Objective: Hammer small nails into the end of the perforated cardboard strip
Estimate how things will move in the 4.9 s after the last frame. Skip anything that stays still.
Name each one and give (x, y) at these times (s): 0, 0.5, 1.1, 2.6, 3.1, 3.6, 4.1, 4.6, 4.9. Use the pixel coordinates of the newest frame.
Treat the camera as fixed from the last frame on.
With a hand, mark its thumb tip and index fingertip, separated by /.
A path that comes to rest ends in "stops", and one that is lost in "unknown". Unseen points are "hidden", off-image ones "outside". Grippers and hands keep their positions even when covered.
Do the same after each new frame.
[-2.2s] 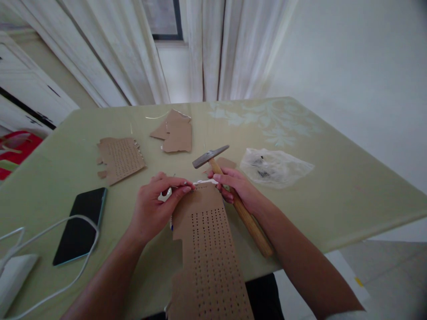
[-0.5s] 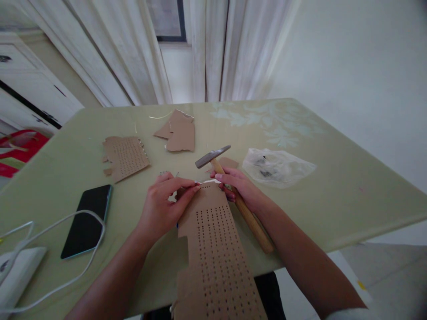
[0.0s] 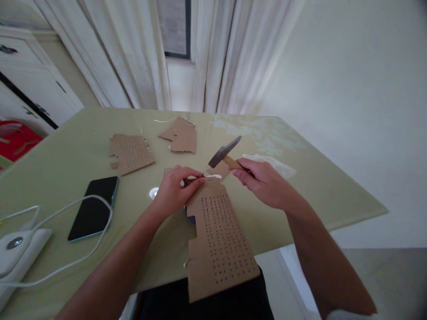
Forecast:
wooden-handled hammer: (248, 174) (245, 174) (240, 181) (239, 179) (238, 179) stops
small metal nail: hidden hidden hidden hidden hidden (158, 174) (160, 175) (186, 165) (201, 177)
left hand: (202, 179)/(203, 179) (203, 179)/(204, 181) (207, 187)/(204, 182) (166, 174)/(162, 178) (163, 175)/(160, 178) (156, 173)/(154, 176) (158, 174)/(156, 177) (181, 165)/(183, 163) (197, 176)/(199, 176)
right hand: (232, 171)/(240, 181) (224, 172)/(233, 182) (223, 177)/(229, 185) (234, 156)/(228, 159) (233, 156)/(228, 160) (232, 157)/(228, 160) (231, 157)/(227, 160) (231, 158)/(224, 161) (230, 158)/(224, 162)

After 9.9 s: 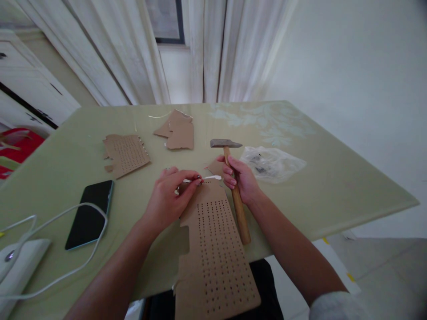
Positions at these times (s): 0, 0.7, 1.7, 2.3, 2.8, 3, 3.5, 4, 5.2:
wooden-handled hammer: (234, 181) (243, 182) (255, 183) (252, 183) (244, 184) (239, 173) (239, 181) (239, 190) (234, 191)
small metal nail: hidden hidden hidden hidden hidden hidden (163, 173) (161, 174) (196, 183)
left hand: (197, 180)/(199, 180) (202, 182)/(204, 181) (204, 183)/(207, 183) (212, 196)/(207, 177) (210, 194)/(203, 168) (206, 188)/(200, 167) (158, 171)/(157, 174) (156, 176)/(156, 180) (193, 184)/(195, 184)
right hand: (225, 155)/(221, 160) (227, 163)/(220, 168) (228, 179)/(244, 191) (230, 179)/(240, 190) (224, 180)/(230, 189) (224, 153)/(219, 159) (230, 153)/(226, 159) (220, 164)/(225, 174) (214, 169)/(219, 181)

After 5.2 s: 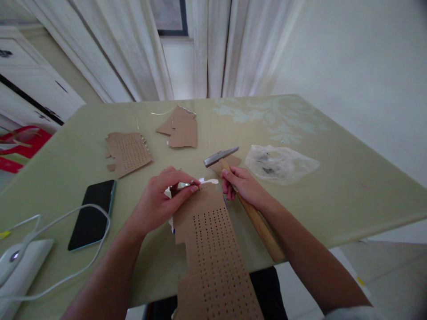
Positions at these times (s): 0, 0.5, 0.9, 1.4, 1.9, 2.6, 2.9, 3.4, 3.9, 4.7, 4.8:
wooden-handled hammer: (240, 194) (239, 194) (239, 194) (239, 195) (238, 194) (238, 194) (238, 194) (238, 194) (238, 193) (253, 192) (254, 191)
right hand: (218, 169)/(224, 182) (218, 170)/(224, 183) (218, 171)/(223, 184) (217, 171)/(224, 184) (217, 171)/(224, 185) (217, 171)/(223, 185) (217, 172)/(223, 186) (216, 171)/(223, 185) (216, 172)/(223, 184) (226, 183)/(238, 192) (225, 184)/(236, 193)

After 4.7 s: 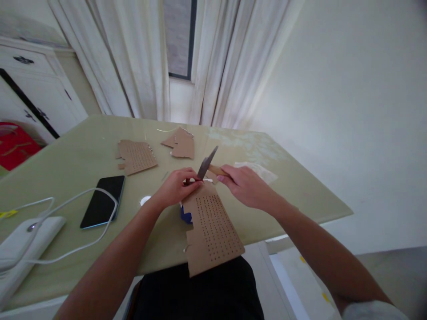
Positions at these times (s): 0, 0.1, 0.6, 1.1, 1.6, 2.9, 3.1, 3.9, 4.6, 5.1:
wooden-handled hammer: (236, 180) (237, 179) (237, 177) (234, 177) (233, 175) (229, 187) stops
left hand: (202, 183)/(203, 185) (202, 183)/(203, 186) (205, 188)/(203, 185) (207, 191)/(203, 181) (202, 182)/(202, 173) (199, 180)/(200, 181) stops
right hand: (221, 174)/(228, 180) (220, 175)/(226, 181) (223, 174)/(228, 181) (219, 176)/(221, 182) (225, 156)/(219, 162) (221, 166)/(216, 171) stops

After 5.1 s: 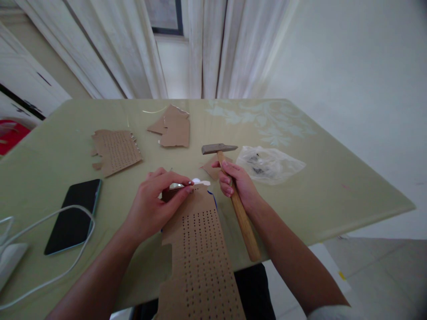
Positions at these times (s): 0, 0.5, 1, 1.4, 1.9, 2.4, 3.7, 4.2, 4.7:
wooden-handled hammer: (233, 190) (233, 191) (232, 190) (232, 190) (231, 191) (233, 189) (255, 184) (239, 194) (241, 188)
left hand: (190, 186)/(191, 187) (189, 187)/(191, 186) (189, 186)/(191, 186) (189, 187)/(192, 187) (191, 188)/(193, 188) (195, 188)/(197, 189) (196, 188)/(199, 189) (203, 196)/(197, 188) (203, 198)/(197, 180)
right hand: (219, 161)/(214, 166) (220, 161)/(214, 167) (220, 161)/(214, 167) (219, 161)/(213, 167) (218, 162)/(212, 168) (219, 165)/(214, 169) (226, 178)/(237, 190) (219, 189)/(228, 197) (218, 186)/(225, 193)

